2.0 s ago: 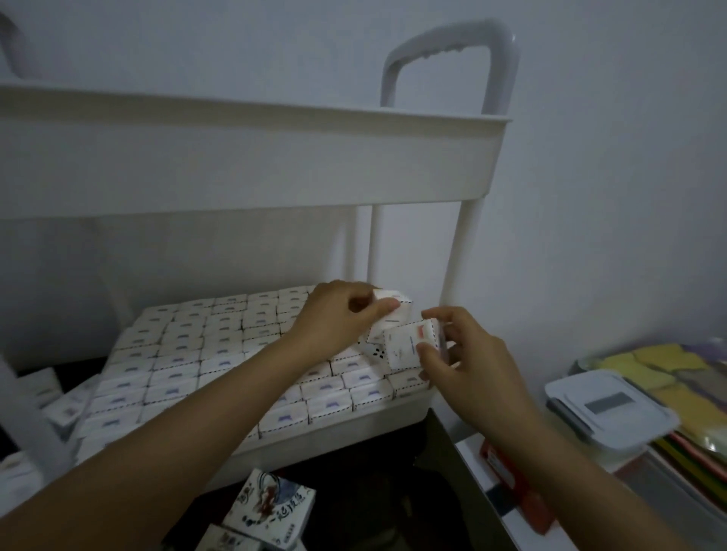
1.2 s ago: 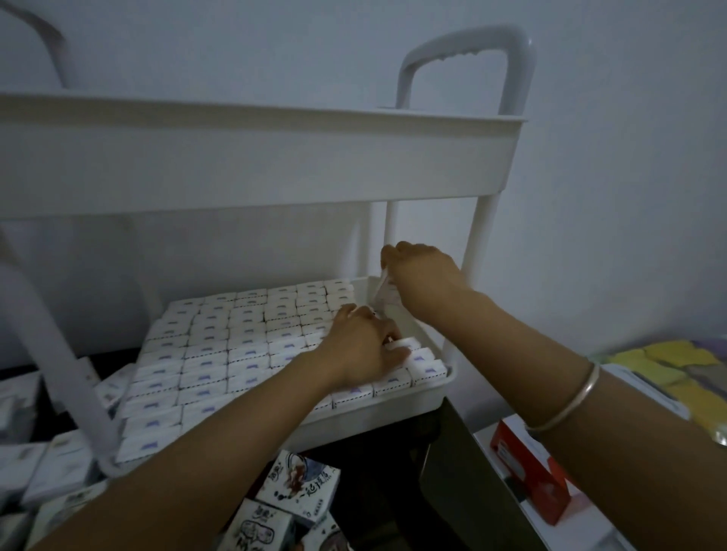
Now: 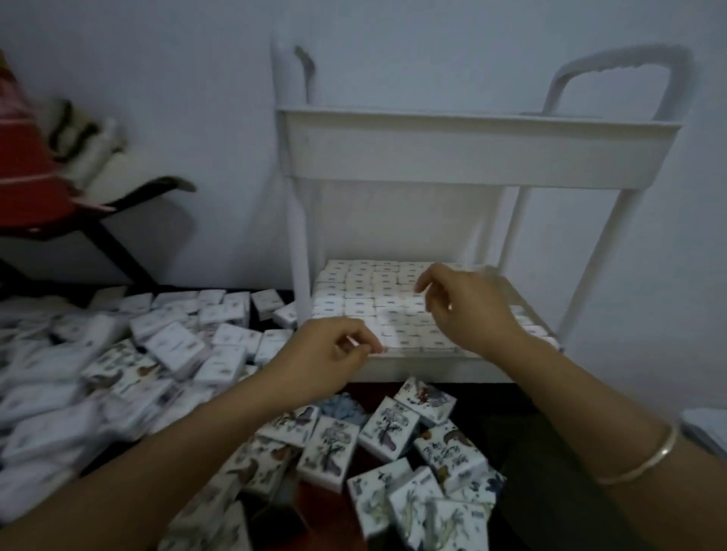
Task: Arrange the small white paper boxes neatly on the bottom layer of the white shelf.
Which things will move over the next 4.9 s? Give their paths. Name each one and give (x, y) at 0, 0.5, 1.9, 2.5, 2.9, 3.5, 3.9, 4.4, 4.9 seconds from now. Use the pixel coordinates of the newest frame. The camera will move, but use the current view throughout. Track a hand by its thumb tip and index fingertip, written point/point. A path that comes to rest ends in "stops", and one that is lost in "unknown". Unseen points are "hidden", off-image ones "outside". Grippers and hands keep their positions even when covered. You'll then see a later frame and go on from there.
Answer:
small white paper box: hidden (191, 347) (453, 289) (510, 275) (498, 298) hidden hidden hidden hidden
small white paper box: hidden (225, 362) (511, 347) (533, 307) (510, 250) (489, 297) hidden hidden hidden
left hand: (367, 341)/(382, 350) (168, 344)/(198, 308) (492, 313)/(455, 269) (511, 277)/(509, 263) (502, 300)/(495, 302) (484, 296)/(494, 283) (430, 320)/(441, 314) (237, 357)/(255, 354) (244, 343)/(251, 320)
right hand: (436, 294)/(418, 289) (236, 350)/(233, 325) (528, 346)/(499, 319) (528, 311)/(543, 295) (515, 247)/(511, 223) (492, 292)/(486, 287) (493, 286)/(481, 263) (283, 354)/(261, 345) (272, 347)/(276, 329)

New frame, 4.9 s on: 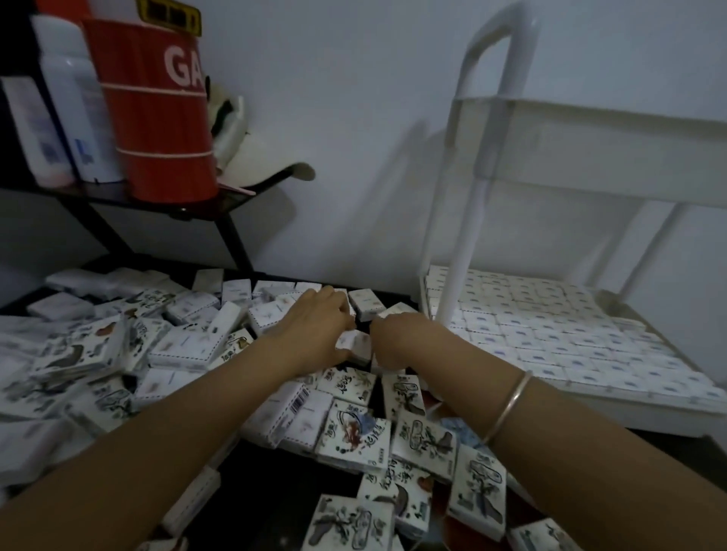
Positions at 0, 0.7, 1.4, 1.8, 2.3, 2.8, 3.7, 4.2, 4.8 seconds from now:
small white paper box: (353, 344) (361, 316) (605, 360) (636, 300) (607, 281) (629, 318) hidden hidden hidden
small white paper box: (386, 361) (424, 350) (665, 411) (674, 353) (660, 298) (666, 273) (609, 299) hidden hidden
small white paper box: hidden hidden hidden hidden hidden hidden hidden (365, 320) (334, 311)
left hand: (355, 347)/(358, 322) (378, 329)/(380, 286) (659, 388)/(626, 349) (669, 296)/(636, 291) (623, 268)/(607, 262) (623, 316)/(620, 308) (582, 305)/(595, 306) (458, 391)/(478, 403) (289, 299)/(287, 275)
right hand: (382, 355)/(381, 334) (405, 337)/(410, 304) (678, 405)/(656, 366) (677, 349)/(677, 316) (668, 286)/(661, 268) (689, 268)/(693, 245) (621, 314)/(604, 283) (546, 373)/(531, 386) (355, 321)/(343, 281)

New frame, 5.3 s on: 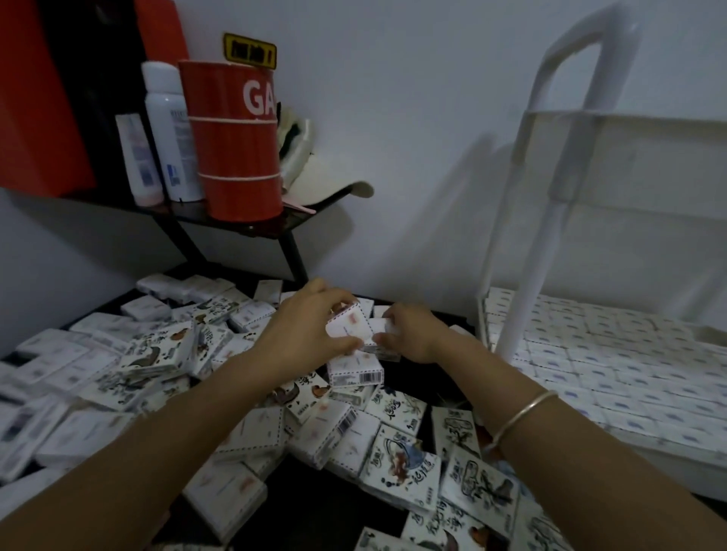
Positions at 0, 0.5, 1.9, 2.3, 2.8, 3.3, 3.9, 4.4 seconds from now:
small white paper box: (350, 326) (414, 353) outside hidden hidden hidden hidden hidden
small white paper box: (382, 331) (451, 362) outside outside outside (706, 323) hidden hidden
left hand: (367, 343)/(358, 297) (432, 361)/(451, 320) outside (715, 337)/(714, 320) (707, 333)/(720, 334) (725, 357)/(709, 343) (690, 365)/(698, 365) (449, 410)/(466, 416)
right hand: (373, 334)/(388, 312) (430, 363)/(426, 335) outside outside outside outside/(702, 294) outside/(682, 304) (539, 411)/(516, 398)

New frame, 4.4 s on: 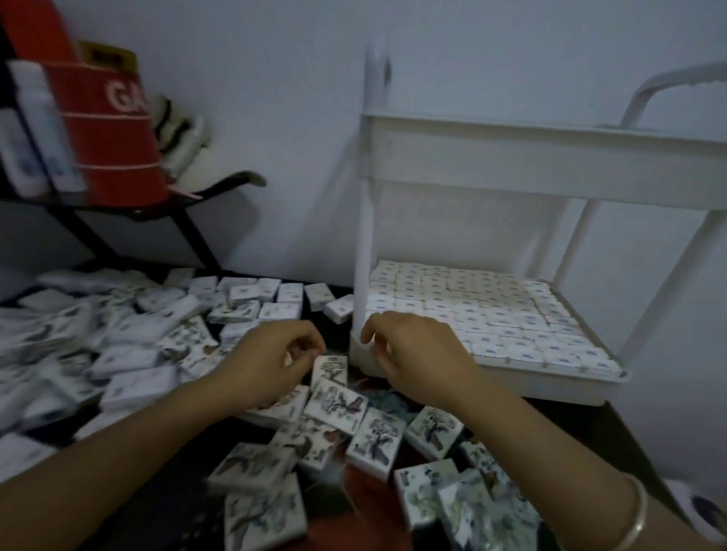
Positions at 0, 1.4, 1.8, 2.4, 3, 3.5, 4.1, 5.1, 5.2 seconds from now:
small patterned paper box: hidden (310, 347) (468, 312) (505, 301) (529, 293) (529, 293) (527, 261) (571, 270) (576, 271)
small white paper box: hidden (377, 333) (535, 334) (539, 250) (538, 264) (536, 281) hidden hidden hidden
left hand: (316, 350)/(325, 351) (315, 359)/(313, 343) (465, 320)/(483, 317) (513, 297)/(533, 281) (517, 293)/(540, 283) (515, 295)/(537, 284) (539, 268)/(515, 223) (562, 319)/(559, 295) (563, 319)/(559, 294)
right hand: (371, 338)/(361, 332) (388, 338)/(372, 312) (562, 325)/(532, 309) (547, 243)/(547, 234) (552, 257)/(538, 246) (542, 277)/(531, 269) (524, 267)/(519, 238) (586, 267)/(586, 261) (584, 269)/(593, 268)

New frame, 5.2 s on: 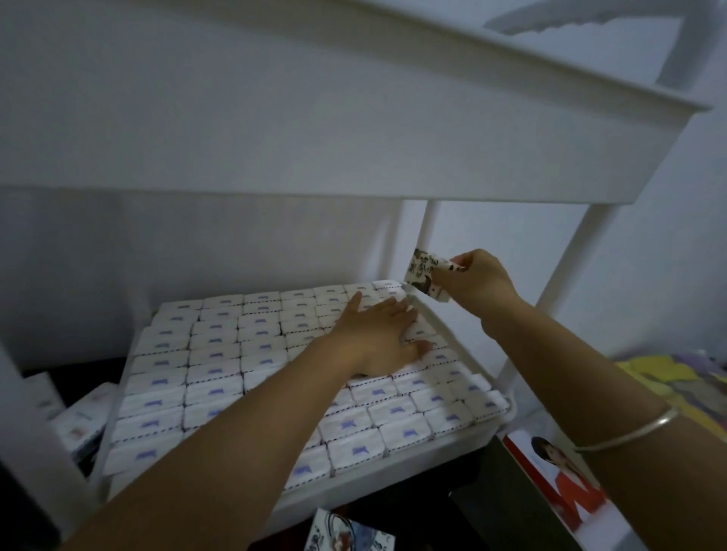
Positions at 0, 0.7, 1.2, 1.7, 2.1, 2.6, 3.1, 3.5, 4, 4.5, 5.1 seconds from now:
small patterned paper box: (432, 275) (428, 290) (422, 309) (422, 309) (422, 309) (422, 309) (422, 309) (422, 309) hidden hidden hidden
small box with red and blue illustration: (349, 534) (349, 534) (349, 534) (349, 534) (340, 524) (425, 503) (469, 371) (454, 305) (431, 310) hidden hidden
small box with dark illustration: outside outside outside outside outside outside (359, 466) (361, 328) (341, 332) (362, 338) (470, 326)
left hand: (429, 339)/(417, 301) (430, 335)/(426, 303) (432, 337)/(427, 310) (391, 413)/(394, 413) outside outside/(308, 535) (379, 492)/(365, 409) (380, 337)/(357, 284) (359, 331)/(334, 295) (381, 347)/(349, 305) (377, 364)/(376, 305)
right hand: (439, 270)/(447, 267) (418, 290)/(439, 280) (450, 323)/(437, 282) (400, 486)/(389, 491) outside/(355, 534) (419, 523)/(402, 453) (470, 378)/(480, 315) (472, 290)/(462, 262) (436, 313)/(441, 300) (387, 288)/(384, 291) (478, 293)/(477, 298)

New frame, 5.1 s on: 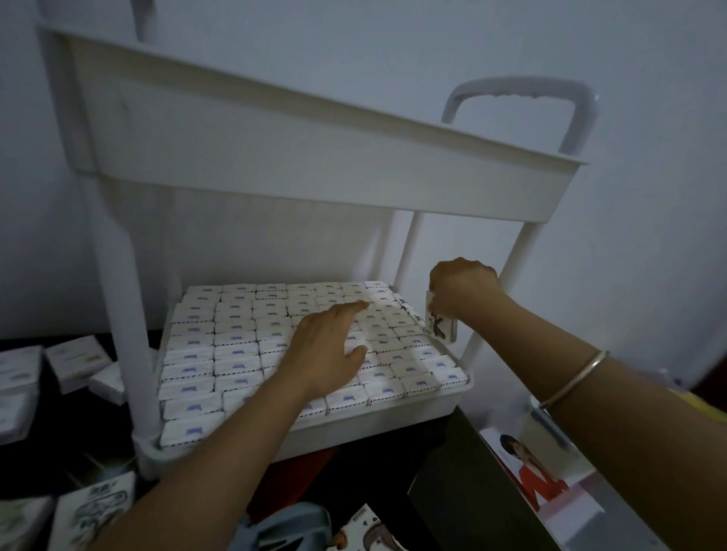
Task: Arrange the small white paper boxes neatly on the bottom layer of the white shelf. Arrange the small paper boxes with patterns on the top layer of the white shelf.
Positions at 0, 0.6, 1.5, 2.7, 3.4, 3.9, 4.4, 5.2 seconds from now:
small box with purple illustration: hidden hidden hidden outside outside outside (220, 19) (129, 3)
small box with purple illustration: hidden hidden hidden outside (229, 524) (385, 159) (351, 8) (230, 68)
left hand: (365, 342)/(366, 296) (348, 326)/(362, 311) outside outside outside outside outside outside
right hand: (450, 291)/(449, 296) (437, 327)/(433, 314) outside outside/(178, 547) (221, 534)/(200, 495) (410, 116)/(410, 62) outside (190, 10)/(143, 9)

